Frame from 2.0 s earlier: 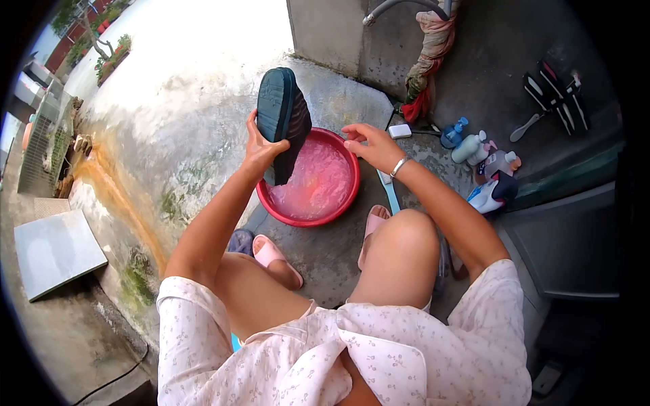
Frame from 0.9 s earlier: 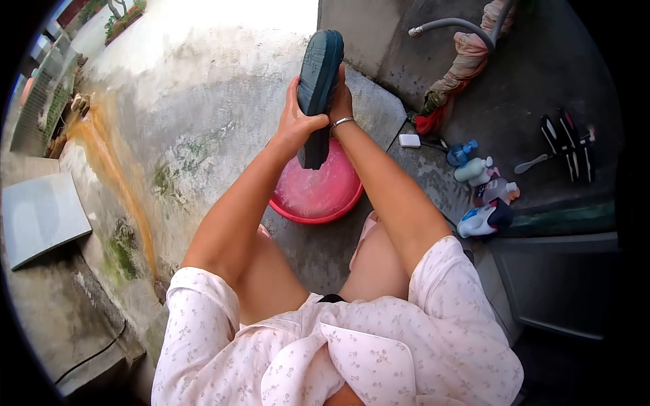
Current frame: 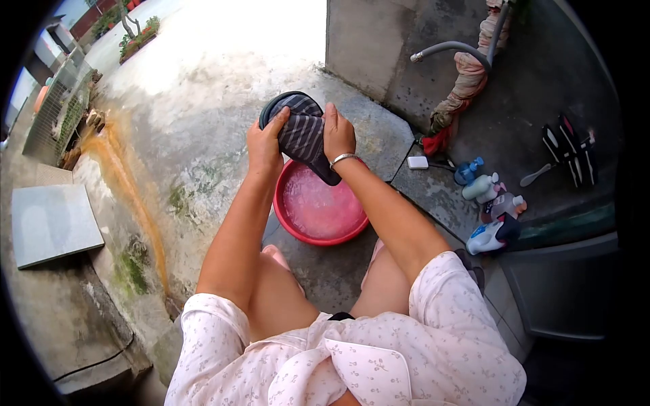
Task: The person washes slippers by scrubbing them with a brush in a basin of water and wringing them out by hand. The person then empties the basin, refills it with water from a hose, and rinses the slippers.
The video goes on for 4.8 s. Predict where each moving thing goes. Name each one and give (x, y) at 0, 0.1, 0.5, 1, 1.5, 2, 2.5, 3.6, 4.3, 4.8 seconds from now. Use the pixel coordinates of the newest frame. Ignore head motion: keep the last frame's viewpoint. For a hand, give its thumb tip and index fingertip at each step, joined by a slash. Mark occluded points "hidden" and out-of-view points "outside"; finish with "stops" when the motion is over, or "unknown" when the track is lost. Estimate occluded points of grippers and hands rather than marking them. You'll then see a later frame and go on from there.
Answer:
striped navy slipper with teal sole: (302, 134) (301, 129) (313, 129) (304, 145) (305, 142) (307, 142) (311, 140) (300, 140) (288, 149) (298, 156)
left hand: (286, 111)/(285, 108) (288, 109)/(286, 106) (303, 109)/(303, 104) (288, 107)/(281, 125) (287, 102)/(296, 113) (284, 104)/(294, 112) (280, 106)/(289, 115) (265, 100)/(279, 104) (251, 112)/(264, 126) (260, 112)/(276, 124)
right hand: (328, 105)/(324, 120) (333, 101)/(328, 109) (344, 99)/(334, 120) (328, 110)/(326, 127) (323, 108)/(310, 116) (326, 109)/(313, 121) (351, 107)/(336, 121) (314, 136)/(296, 137) (327, 116)/(312, 131) (319, 120)/(301, 126)

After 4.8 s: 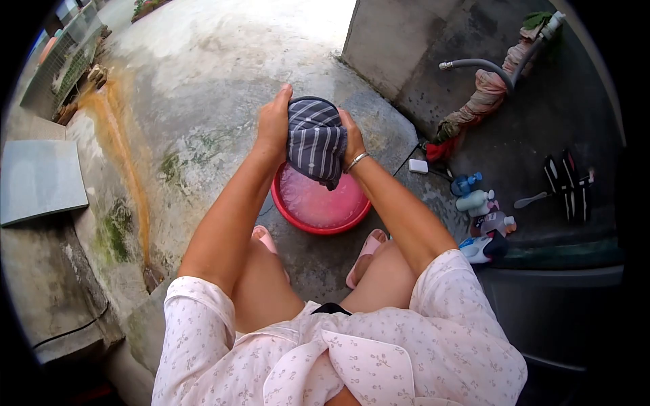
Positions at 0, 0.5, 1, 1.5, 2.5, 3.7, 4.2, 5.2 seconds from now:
striped navy slipper with teal sole: (315, 139) (319, 135) (335, 108) (362, 94) (356, 94) (319, 110) (323, 114) (316, 139)
left hand: (287, 87)/(301, 102) (289, 73)/(307, 86) (337, 142)/(331, 115) (302, 106)/(322, 113) (299, 99)/(314, 103) (303, 91)/(284, 71) (262, 90)/(292, 88) (278, 95)/(320, 103)
right hand: (342, 107)/(321, 110) (342, 115)/(318, 113) (384, 83)/(353, 85) (392, 84)/(384, 78) (394, 86)/(373, 88) (325, 136)/(344, 110) (366, 104)/(362, 100) (349, 109)/(351, 97)

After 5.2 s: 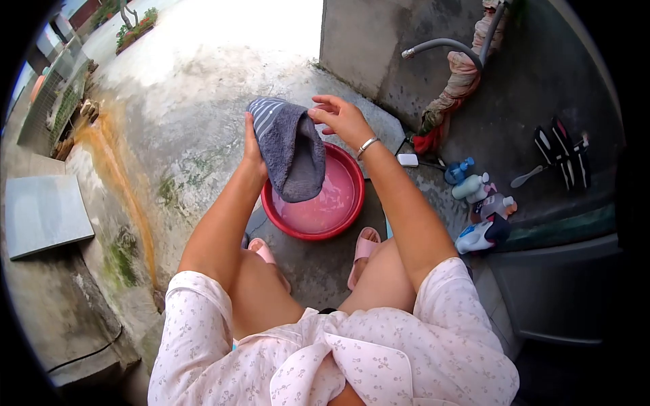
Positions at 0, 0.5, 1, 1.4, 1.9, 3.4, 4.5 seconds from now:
striped navy slipper with teal sole: (288, 147) (292, 128) (363, 129) (415, 190) (426, 204) stops
striped navy slipper with teal sole: (245, 242) (245, 242) (245, 242) (245, 242) (245, 242) (223, 261) (288, 180)
left hand: (246, 111)/(287, 112) (261, 104)/(295, 104) (249, 118)/(251, 116) (235, 137)/(237, 135) (247, 150)/(247, 148) (231, 272)/(214, 263) (275, 172)/(283, 176)
right hand: (310, 113)/(314, 102) (301, 133)/(315, 121) (380, 125)/(379, 114) (425, 191)/(430, 182) (434, 208)/(436, 198) (347, 271)/(343, 270) (387, 248)/(385, 244)

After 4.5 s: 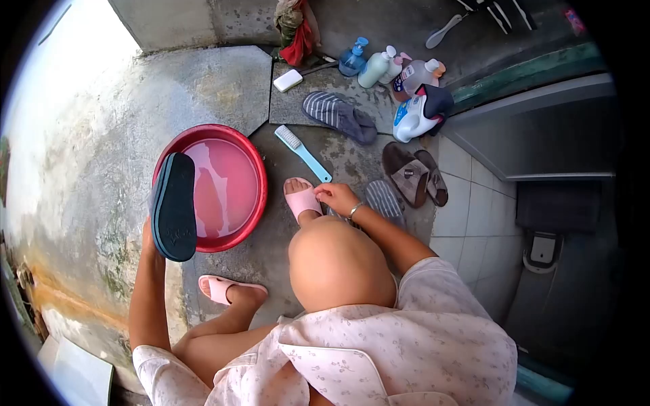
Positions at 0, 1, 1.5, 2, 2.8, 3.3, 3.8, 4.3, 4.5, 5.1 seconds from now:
striped navy slipper with teal sole: (174, 206) (204, 185) (204, 187) (207, 181) (200, 192) (211, 191) (205, 185) (210, 191) stops
light blue scrub brush: (303, 153) (303, 153) (303, 153) (303, 153) (303, 153) (303, 153) (303, 153) (303, 153) (303, 153) (292, 140)
left hand: (159, 208)/(169, 203) (231, 203)/(191, 186) (235, 211)/(207, 197) (228, 194)/(191, 184) (190, 204)/(200, 193) (208, 206)/(204, 192) (199, 193)/(197, 200) (195, 186)/(194, 198) (195, 191)/(201, 204) (208, 194)/(199, 195)
right hand: (320, 195)/(315, 192) (314, 196)/(310, 193) (317, 191)/(313, 189) (307, 182)/(303, 181) (214, 193)/(220, 179) (221, 190)/(225, 180) (214, 210)/(205, 194) (222, 178)/(211, 169) (269, 148)/(265, 135) (290, 157)/(294, 150)

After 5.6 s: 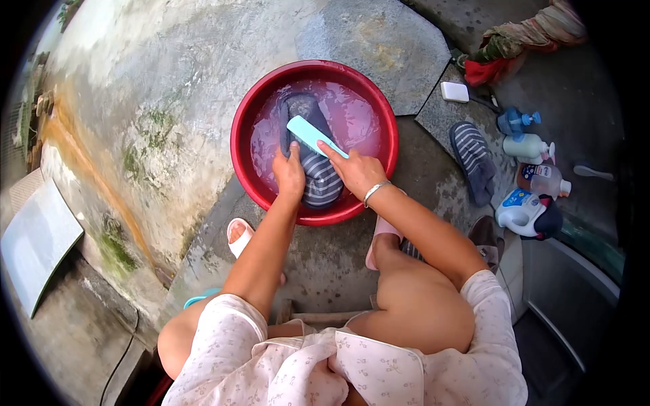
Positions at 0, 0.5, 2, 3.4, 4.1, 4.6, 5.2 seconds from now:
light blue scrub brush: (317, 139) (309, 144) (324, 132) (314, 155) (321, 113) (348, 111) (340, 124)
left hand: (295, 142)/(293, 142) (285, 143)/(287, 140) (302, 152)/(296, 142) (304, 157)/(301, 149) (310, 161)/(297, 147) (317, 169)/(320, 141) (313, 171)/(319, 133)
right hand: (338, 166)/(322, 145) (325, 168)/(313, 147) (341, 162)/(339, 130) (331, 183)/(316, 161) (340, 142)/(323, 124) (362, 143)/(354, 118) (352, 147)/(341, 128)

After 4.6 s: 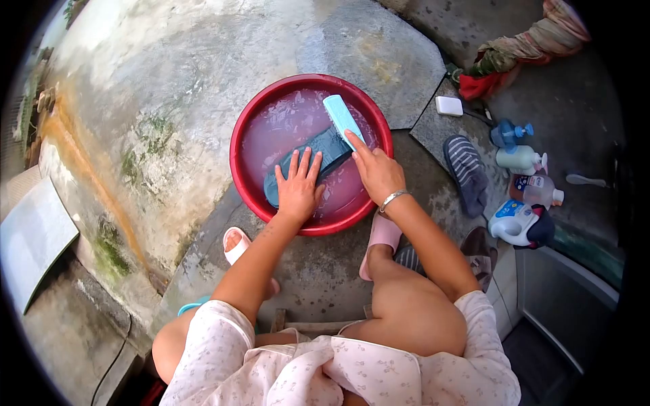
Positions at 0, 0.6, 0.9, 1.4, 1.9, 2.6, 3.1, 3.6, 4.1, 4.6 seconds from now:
striped navy slipper with teal sole: (308, 163) (309, 157) (304, 158) (303, 162) (305, 160) (311, 144) (297, 158) (298, 161) (302, 154) (305, 134)
light blue scrub brush: (345, 125) (337, 137) (338, 140) (334, 136) (311, 155) (340, 134) (343, 151) (325, 143) (349, 141) (352, 157)
left hand: (313, 180)/(317, 153) (310, 182)/(316, 146) (296, 189)/(266, 151) (279, 153)/(307, 175) (282, 162)/(318, 167) (315, 190)/(295, 146) (284, 165)/(273, 151) (277, 162)/(285, 164) (295, 162)/(277, 143) (326, 186)/(304, 145)
right hand: (358, 156)/(351, 132) (347, 160)/(337, 141) (348, 163)/(340, 144) (347, 164)/(342, 138) (330, 179)/(317, 159) (343, 163)/(341, 137) (346, 180)/(349, 149) (339, 170)/(330, 150) (355, 173)/(360, 142) (369, 194)/(366, 166)

